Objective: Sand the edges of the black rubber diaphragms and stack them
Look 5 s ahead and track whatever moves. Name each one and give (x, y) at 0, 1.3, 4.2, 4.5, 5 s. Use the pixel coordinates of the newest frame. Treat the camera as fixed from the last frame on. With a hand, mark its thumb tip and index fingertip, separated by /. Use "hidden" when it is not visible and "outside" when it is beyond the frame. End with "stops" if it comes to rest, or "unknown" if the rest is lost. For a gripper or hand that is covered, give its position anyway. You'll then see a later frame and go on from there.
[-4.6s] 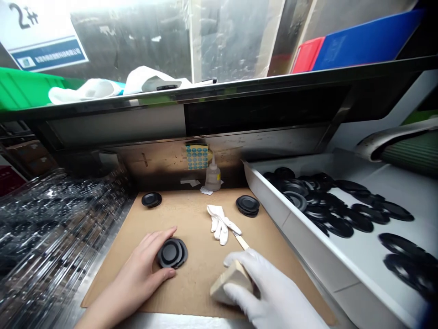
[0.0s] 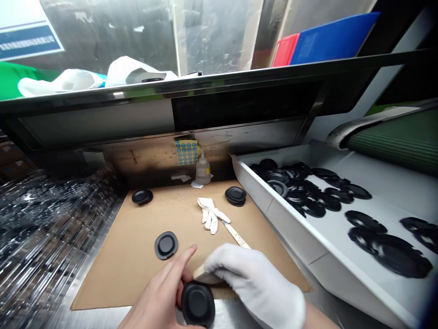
black rubber diaphragm: (198, 303) (198, 237) stops
black rubber diaphragm: (166, 245) (168, 249) (191, 296) (187, 286) (188, 282)
beige sanding pad: (207, 273) (203, 268) (236, 319) (251, 301) (251, 301)
flat wooden stick with blade tip: (240, 240) (240, 240) (240, 240) (236, 238) (237, 229)
left hand: outside/(194, 245) (170, 255)/(166, 219) (189, 320)/(203, 255) (181, 301)/(185, 237) (178, 302)/(188, 239)
right hand: (222, 267)/(211, 282) (211, 280)/(197, 275) (237, 285)/(231, 285) (239, 238)/(241, 243) (248, 237)/(234, 227)

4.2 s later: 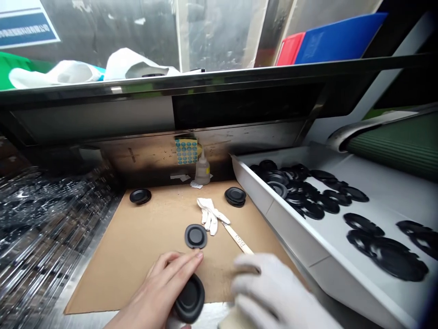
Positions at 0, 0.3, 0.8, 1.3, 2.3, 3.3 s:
black rubber diaphragm: (189, 297) (185, 287) (186, 283) (185, 286) (186, 283) (179, 282)
beige sanding pad: (235, 320) (249, 302) (249, 302) (210, 289) (237, 296) (237, 296)
flat wooden stick with blade tip: (243, 245) (234, 238) (236, 229) (254, 248) (235, 241) (244, 242)
left hand: (186, 322)/(201, 256) (178, 302)/(183, 237) (176, 304)/(186, 239) (178, 315)/(191, 240) (185, 308)/(183, 237) (184, 317)/(189, 239)
right hand: (237, 286)/(230, 285) (238, 238)/(239, 243) (247, 237)/(232, 227) (204, 294)/(207, 294) (245, 237)/(241, 242) (191, 292)/(190, 286)

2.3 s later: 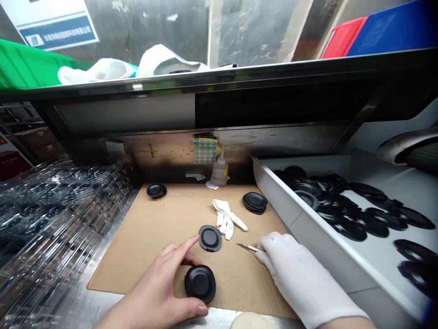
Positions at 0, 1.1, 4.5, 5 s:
flat wooden stick with blade tip: (255, 250) (267, 253) hidden (221, 225)
left hand: (198, 308)/(199, 237) (195, 317)/(205, 240) (205, 296)/(203, 233) (211, 296)/(200, 232)
right hand: (266, 247)/(259, 251) (204, 294)/(203, 287) unknown

